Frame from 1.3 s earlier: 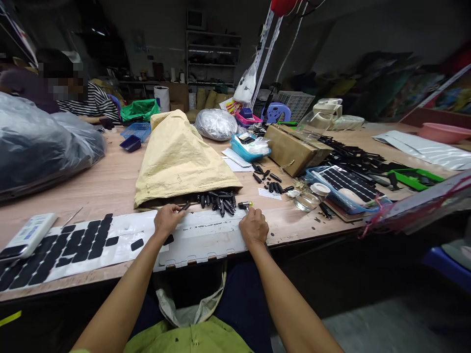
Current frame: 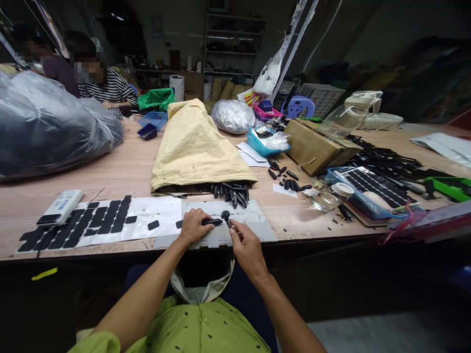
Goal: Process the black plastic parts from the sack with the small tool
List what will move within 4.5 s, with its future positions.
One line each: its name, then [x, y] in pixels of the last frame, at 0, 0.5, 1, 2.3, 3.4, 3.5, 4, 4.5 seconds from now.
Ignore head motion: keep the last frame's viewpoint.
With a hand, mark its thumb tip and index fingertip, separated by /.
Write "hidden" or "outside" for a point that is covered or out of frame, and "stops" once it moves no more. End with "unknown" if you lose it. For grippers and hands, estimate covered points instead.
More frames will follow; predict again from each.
small hammer: [230, 226] [220, 227] [261, 212] [263, 210] [264, 211] [264, 212] [229, 224] [217, 226]
left hand: [212, 225]/[212, 220] [212, 225]/[212, 221] [211, 216]/[210, 224] [214, 205]/[212, 206] [212, 223]/[210, 220] stops
right hand: [233, 228]/[228, 220] [223, 231]/[218, 222] [262, 217]/[260, 210] [265, 215]/[266, 209] [265, 215]/[266, 209] [265, 216]/[265, 209] [231, 229]/[226, 218] [222, 230]/[216, 219]

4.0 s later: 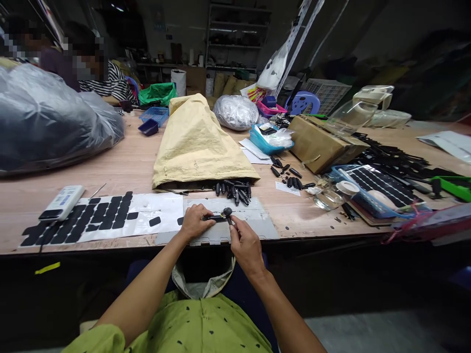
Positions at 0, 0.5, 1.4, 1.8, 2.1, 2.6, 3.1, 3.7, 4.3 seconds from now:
small hammer: [230, 222] [219, 224] [269, 208] [269, 208] [269, 207] [268, 206] [269, 206] [247, 218] [227, 219]
black plastic part: [215, 218] [210, 217] [217, 215] [216, 246] hidden hidden hidden hidden hidden
black plastic part: hidden hidden hidden hidden hidden [217, 188] [215, 212] [218, 217] [216, 217]
left hand: [213, 221]/[213, 216] [213, 220]/[213, 217] [214, 217]/[212, 217] [214, 249]/[214, 243] [214, 252]/[214, 245] [219, 191]/[215, 191] [211, 216]/[211, 213] [215, 220]/[215, 216] [215, 220]/[215, 216]
right hand: [233, 227]/[228, 215] [223, 227]/[218, 216] [270, 211]/[271, 206] [270, 210]/[272, 205] [269, 210]/[271, 206] [270, 210]/[271, 205] [270, 211]/[272, 205] [248, 219]/[244, 212] [230, 224]/[225, 215]

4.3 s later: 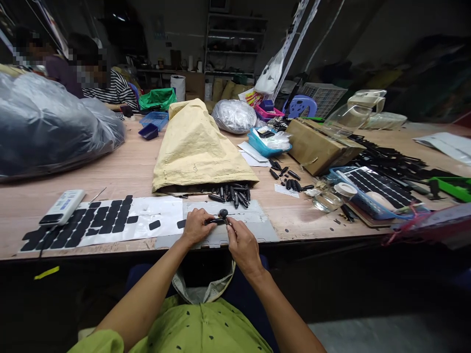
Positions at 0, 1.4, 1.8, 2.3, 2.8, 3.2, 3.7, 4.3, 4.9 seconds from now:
small hammer: [227, 223] [267, 207] [267, 206] [268, 207] [250, 213] [226, 227] [231, 221] [264, 204] [264, 202]
black plastic part: [216, 198] [216, 198] [218, 198] [216, 221] [216, 220] [213, 220] [216, 220] [215, 222] [218, 255]
left hand: [215, 224]/[216, 220] [207, 260]/[211, 253] [214, 200]/[216, 195] [215, 224]/[216, 219] [214, 223]/[215, 218] [214, 223]/[215, 220] [213, 225]/[214, 220] [214, 225]/[214, 221] [214, 259]/[217, 252]
right hand: [230, 227]/[225, 219] [268, 209]/[270, 206] [268, 210]/[270, 205] [269, 209]/[270, 206] [253, 218]/[249, 210] [231, 230]/[225, 219] [235, 224]/[232, 215] [266, 207]/[265, 202] [265, 204]/[265, 200]

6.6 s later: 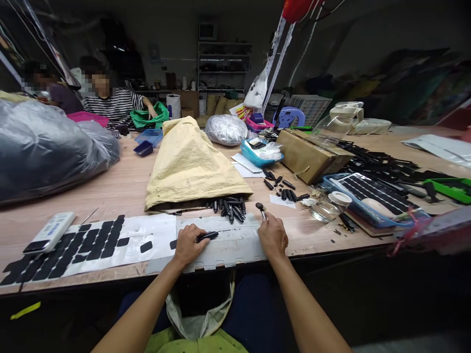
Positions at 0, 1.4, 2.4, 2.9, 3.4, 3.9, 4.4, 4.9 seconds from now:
small hammer: [263, 216] [260, 216] [259, 215] [259, 214] [259, 215] [253, 218] [222, 237] [256, 219]
black plastic part: hidden hidden hidden [175, 206] [207, 235] [208, 235] [209, 235] [208, 230]
left hand: [207, 237]/[207, 234] [209, 242]/[209, 236] [181, 216]/[180, 212] [179, 205]/[176, 206] [207, 239]/[207, 233] [208, 238]/[209, 233] [208, 238]/[210, 234] [207, 229]/[208, 237]
right hand: [264, 220]/[262, 213] [262, 219]/[261, 213] [260, 219]/[261, 212] [261, 219]/[261, 212] [260, 219]/[261, 213] [253, 223]/[250, 215] [226, 241]/[220, 232] [258, 225]/[255, 217]

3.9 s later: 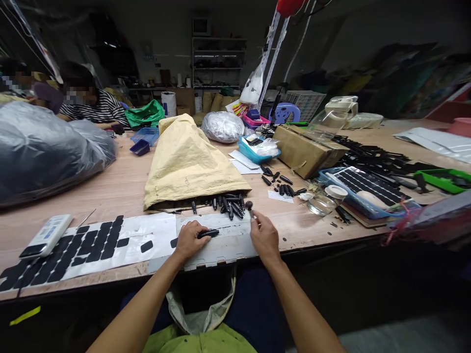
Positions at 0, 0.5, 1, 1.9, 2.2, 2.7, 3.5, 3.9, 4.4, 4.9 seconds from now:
small hammer: [252, 215] [222, 235] [255, 216] [263, 214] [263, 215] [264, 214] [230, 234] [242, 228] [240, 233] [237, 232]
left hand: [208, 236]/[209, 232] [208, 236]/[210, 232] [206, 227]/[208, 236] [203, 225]/[204, 240] [209, 232]/[203, 242] [213, 239]/[210, 235] [214, 238]/[214, 242] [214, 234]/[212, 241] [214, 232]/[212, 238] [214, 231]/[217, 227]
right hand: [253, 220]/[249, 212] [226, 239]/[220, 230] [257, 222]/[254, 214] [263, 219]/[263, 212] [263, 219]/[264, 212] [267, 220]/[264, 212] [235, 243]/[227, 230] [244, 235]/[238, 224] [243, 237]/[238, 228] [240, 238]/[235, 228]

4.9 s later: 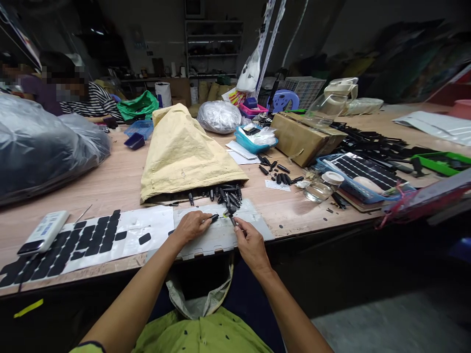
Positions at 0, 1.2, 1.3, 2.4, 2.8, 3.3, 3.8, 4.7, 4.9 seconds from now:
small hammer: [234, 222] [224, 224] [226, 222] [227, 219] [250, 209] [258, 202] [258, 201] [258, 201] [254, 202]
black plastic part: [211, 219] [212, 220] [213, 220] [213, 224] [213, 224] [212, 242] hidden hidden hidden
black plastic part: [191, 199] [191, 199] [191, 199] [191, 199] [191, 199] [191, 199] [191, 199] [206, 226] [205, 225]
left hand: [211, 221]/[214, 217] [213, 222]/[215, 218] [213, 222]/[215, 218] [214, 228]/[216, 221] [214, 229]/[215, 221] [213, 247]/[214, 243] [211, 271]/[203, 268] [207, 228]/[207, 225] [207, 227]/[207, 224]
right hand: [236, 227]/[232, 218] [230, 229]/[222, 219] [230, 227]/[222, 218] [230, 226]/[224, 217] [253, 215]/[249, 207] [258, 205]/[259, 200] [257, 204]/[260, 199] [259, 205]/[260, 198] [254, 207]/[251, 200]

